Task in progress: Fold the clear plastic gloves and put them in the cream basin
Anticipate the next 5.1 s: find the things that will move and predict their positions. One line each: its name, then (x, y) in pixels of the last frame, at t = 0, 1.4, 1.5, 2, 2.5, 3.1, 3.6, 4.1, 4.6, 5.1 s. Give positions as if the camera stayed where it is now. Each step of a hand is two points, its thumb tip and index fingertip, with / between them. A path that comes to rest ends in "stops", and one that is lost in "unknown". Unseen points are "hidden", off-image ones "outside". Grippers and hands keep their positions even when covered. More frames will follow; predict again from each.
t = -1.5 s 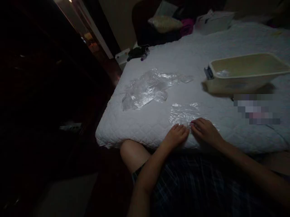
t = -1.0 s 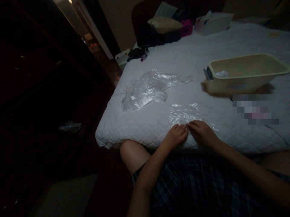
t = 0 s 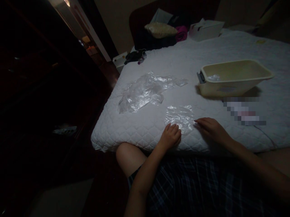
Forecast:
clear plastic glove: (182, 119) (183, 118) (183, 119) (182, 117) (181, 117) (180, 116) (179, 119) (178, 121) (178, 124) (179, 124)
left hand: (180, 136)/(180, 131) (192, 138)/(190, 131) (192, 138)/(189, 131) (192, 139)/(190, 132) (192, 138)/(191, 130) (184, 129)/(184, 124) (166, 112)/(167, 114) (166, 115)/(166, 111) (166, 116)/(165, 114) (167, 117)/(166, 115)
right hand: (197, 126)/(194, 123) (204, 125)/(197, 125) (203, 125)/(197, 125) (198, 121)/(197, 121) (193, 124)/(190, 123) (195, 119)/(190, 118) (190, 112)/(190, 115) (189, 112)/(188, 112) (189, 113)/(189, 113) (192, 114)/(190, 115)

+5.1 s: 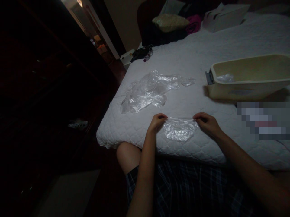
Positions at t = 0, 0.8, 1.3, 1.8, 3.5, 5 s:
left hand: (168, 119)/(167, 118) (165, 123)/(168, 122) (162, 120)/(163, 118) (165, 123)/(164, 124) (163, 124)/(165, 124) (165, 128)/(165, 121)
right hand: (196, 119)/(194, 119) (195, 122)/(192, 123) (198, 118)/(195, 116) (194, 125)/(199, 127) unknown

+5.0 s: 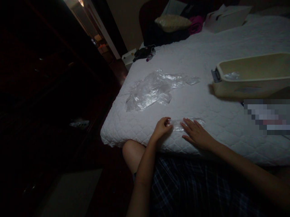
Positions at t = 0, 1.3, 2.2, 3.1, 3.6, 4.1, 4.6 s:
clear plastic glove: (182, 125) (183, 124) (185, 123) (182, 117) (182, 121) (181, 123) (182, 126)
left hand: (171, 125)/(171, 119) (179, 132)/(178, 122) (179, 132)/(178, 123) (178, 134)/(173, 123) (185, 140)/(182, 129) (176, 129)/(178, 126) (177, 128)/(178, 124)
right hand: (182, 136)/(179, 124) (186, 135)/(183, 122) (195, 129)/(191, 119) (197, 127)/(197, 114) (189, 128)/(182, 122) stops

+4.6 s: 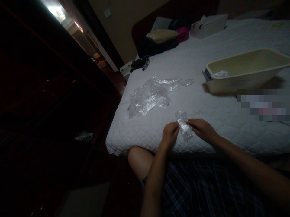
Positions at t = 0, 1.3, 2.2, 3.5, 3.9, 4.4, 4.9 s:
clear plastic glove: (184, 125) (184, 119) (183, 121) (186, 121) (186, 120) (185, 121) (188, 123)
right hand: (191, 126)/(185, 123) (189, 124)/(190, 120) (188, 124)/(185, 123) (190, 123)/(187, 122) (195, 123)/(190, 119) (193, 125)/(188, 122) (194, 125)/(192, 119)

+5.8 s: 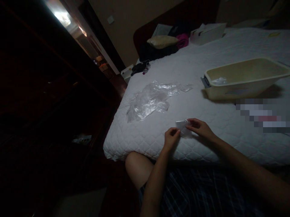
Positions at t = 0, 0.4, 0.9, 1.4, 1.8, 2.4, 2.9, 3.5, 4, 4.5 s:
clear plastic glove: (183, 128) (189, 128) (238, 73) (222, 81) (215, 85) (220, 80) stops
clear plastic glove: hidden hidden hidden hidden hidden hidden hidden (160, 100) (160, 104) (182, 126)
left hand: (181, 130)/(179, 131) (182, 131)/(182, 130) (182, 121)/(182, 117) (181, 121)/(182, 117) (181, 121)/(182, 118) (179, 121)/(179, 117) (168, 111)/(167, 106) (161, 103)/(161, 106) (157, 107)/(159, 111) (177, 123)/(179, 129)
right hand: (186, 126)/(186, 121) (191, 123)/(193, 121) (240, 69)/(250, 60) (220, 81)/(219, 74) (215, 88)/(213, 87) (189, 106)/(183, 105) (183, 118)/(180, 115) (183, 118)/(180, 116) (183, 118)/(180, 115) (186, 128)/(183, 123)

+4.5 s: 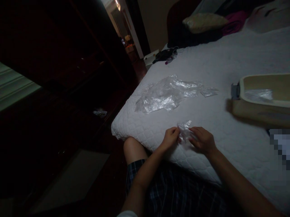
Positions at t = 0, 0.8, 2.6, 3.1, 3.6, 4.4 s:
clear plastic glove: (185, 133) (183, 125) (184, 131) (184, 134) (182, 144) (184, 145)
left hand: (180, 128)/(180, 135) (175, 124)/(175, 129) (165, 121)/(171, 122) (163, 120)/(170, 125) (170, 128)/(175, 136) (168, 131)/(179, 130)
right hand: (187, 136)/(187, 130) (196, 129)/(194, 127) (207, 126)/(209, 123) (204, 127)/(201, 132) (210, 127)/(203, 129) (191, 128)/(193, 125)

